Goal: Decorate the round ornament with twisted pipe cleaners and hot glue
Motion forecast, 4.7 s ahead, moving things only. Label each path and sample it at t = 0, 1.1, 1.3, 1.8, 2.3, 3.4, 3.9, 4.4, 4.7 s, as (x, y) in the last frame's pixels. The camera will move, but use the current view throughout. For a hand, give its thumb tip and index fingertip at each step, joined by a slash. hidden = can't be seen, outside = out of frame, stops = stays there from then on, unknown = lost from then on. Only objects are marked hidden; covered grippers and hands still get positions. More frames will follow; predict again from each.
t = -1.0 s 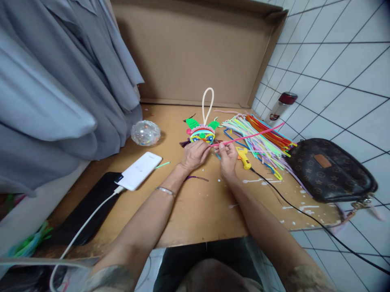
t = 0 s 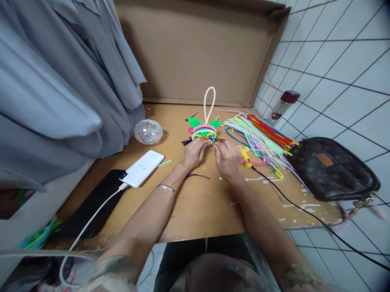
pink pipe cleaner: (213, 144) (211, 150) (212, 150) (212, 152) (210, 151) (208, 149) (209, 150) stops
left hand: (206, 145)/(209, 145) (209, 151)/(209, 155) (208, 152)/(208, 155) (206, 154)/(208, 159) (211, 157)/(209, 161) (205, 152)/(205, 154) (205, 149)/(204, 151) (209, 156)/(206, 158) (207, 155)/(206, 158)

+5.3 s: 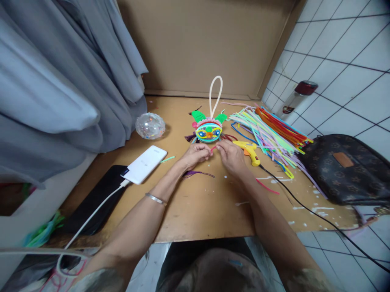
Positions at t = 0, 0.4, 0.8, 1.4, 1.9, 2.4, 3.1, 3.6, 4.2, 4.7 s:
pink pipe cleaner: (214, 149) (241, 168) (248, 168) (250, 167) (243, 167) (247, 167) (248, 166) (242, 168) (246, 162) (242, 163)
left hand: (211, 154)/(210, 155) (207, 147)/(207, 149) (212, 150)/(211, 152) (216, 156)/(214, 158) (209, 149)/(209, 151) (213, 145)/(210, 150) (211, 148)/(207, 150) (208, 142)/(204, 149) (214, 145)/(207, 152) (210, 145)/(207, 151)
right hand: (218, 146)/(213, 148) (211, 151)/(209, 153) (222, 150)/(216, 151) (220, 150)/(217, 153) (215, 151)/(214, 154) (219, 149)/(217, 150) (219, 148)/(218, 151) (214, 152)/(212, 152) (221, 147)/(215, 149) (210, 153)/(210, 154)

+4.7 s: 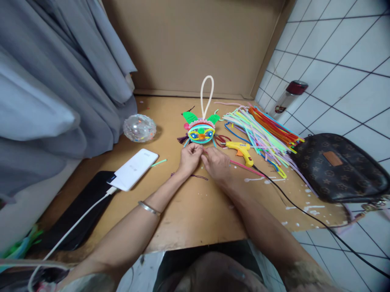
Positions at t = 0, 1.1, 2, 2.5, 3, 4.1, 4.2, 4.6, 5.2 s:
pink pipe cleaner: (235, 164) (227, 170) (230, 173) (231, 174) (232, 177) (233, 178) (234, 178) (231, 178) (231, 176)
yellow hot glue gun: (243, 149) (244, 139) (244, 138) (247, 135) (246, 131) (239, 136) (238, 136) (235, 140) (233, 135)
left hand: (203, 147)/(200, 153) (208, 149)/(205, 155) (208, 149)/(205, 155) (209, 150)/(207, 156) (212, 152)/(211, 158) stops
right hand: (204, 155)/(203, 155) (253, 150)/(254, 146) (249, 145)/(252, 145) (250, 144)/(254, 143) (247, 139)/(249, 139) (251, 134)/(250, 130) (250, 135)/(248, 131) (229, 142)/(241, 138) (233, 141)/(242, 134)

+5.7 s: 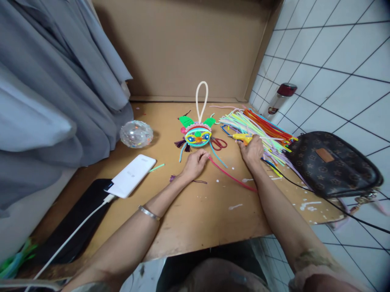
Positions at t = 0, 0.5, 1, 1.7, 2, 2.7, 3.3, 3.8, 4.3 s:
pink pipe cleaner: (230, 176) (230, 177) (225, 177) (235, 173) (233, 171) (238, 163) (237, 163) (233, 167) (239, 159)
left hand: (208, 154)/(208, 160) (208, 154)/(207, 160) (206, 152)/(204, 158) (203, 150)/(203, 157) (202, 150)/(201, 158) (208, 151)/(202, 160) (204, 154)/(202, 157) (202, 150)/(198, 155) (209, 152)/(204, 158)
right hand: (240, 142)/(252, 137) (235, 142)/(245, 141) (224, 143)/(219, 143) (207, 156)/(205, 158) (202, 158)/(202, 163) (206, 156)/(207, 159) (207, 155)/(206, 158) (203, 161)/(202, 164) (212, 152)/(208, 154)

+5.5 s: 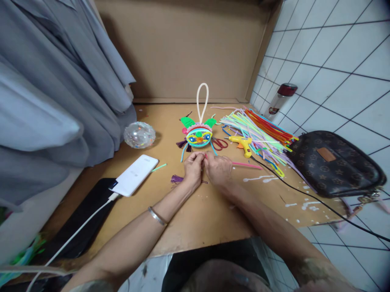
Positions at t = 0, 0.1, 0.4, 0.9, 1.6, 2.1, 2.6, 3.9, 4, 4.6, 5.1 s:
pink pipe cleaner: (236, 164) (236, 163) (239, 159) (241, 158) (237, 161) (240, 157) stops
left hand: (204, 154)/(202, 157) (205, 153)/(203, 156) (208, 151)/(205, 157) (209, 153)/(205, 156) (207, 154)/(202, 158) (210, 150)/(207, 156) (210, 149)/(206, 155) (210, 148)/(205, 158) (209, 148)/(205, 158) (209, 151)/(206, 156) (209, 153)/(205, 159)
right hand: (206, 158)/(206, 159) (205, 157)/(206, 159) (206, 155)/(208, 157) (209, 156)/(209, 158) (203, 157)/(207, 160) (210, 153)/(211, 153) (212, 153)/(211, 154) (210, 154)/(211, 153) (210, 154)/(211, 152) (209, 154)/(210, 156) (209, 154)/(209, 157)

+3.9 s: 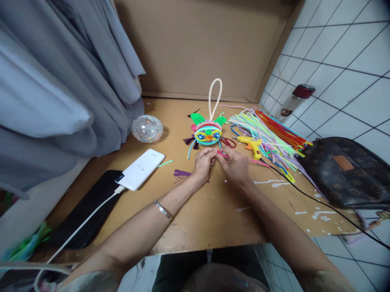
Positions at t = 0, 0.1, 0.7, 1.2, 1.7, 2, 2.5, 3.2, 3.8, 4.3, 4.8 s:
pink pipe cleaner: (251, 161) (251, 161) (253, 159) (250, 159) (255, 160) (253, 161) (245, 166) (224, 155) (221, 150) (242, 159) (245, 159)
left hand: (220, 147)/(214, 157) (220, 147)/(213, 157) (219, 151)/(214, 156) (219, 153)/(213, 158) (220, 153)/(213, 158) (219, 151)/(213, 156) (216, 151)/(210, 155) (221, 149)/(216, 153) (220, 147)/(217, 151) (214, 145)/(210, 149) (217, 149)/(213, 152)
right hand: (219, 154)/(219, 153) (219, 153)/(219, 152) (217, 153)/(218, 156) (217, 154)/(217, 157) (223, 151)/(221, 155) (221, 153)/(220, 158) (213, 156)/(213, 158) (219, 151)/(219, 153) (220, 149)/(221, 153) (213, 148)/(213, 155) (216, 150)/(214, 154)

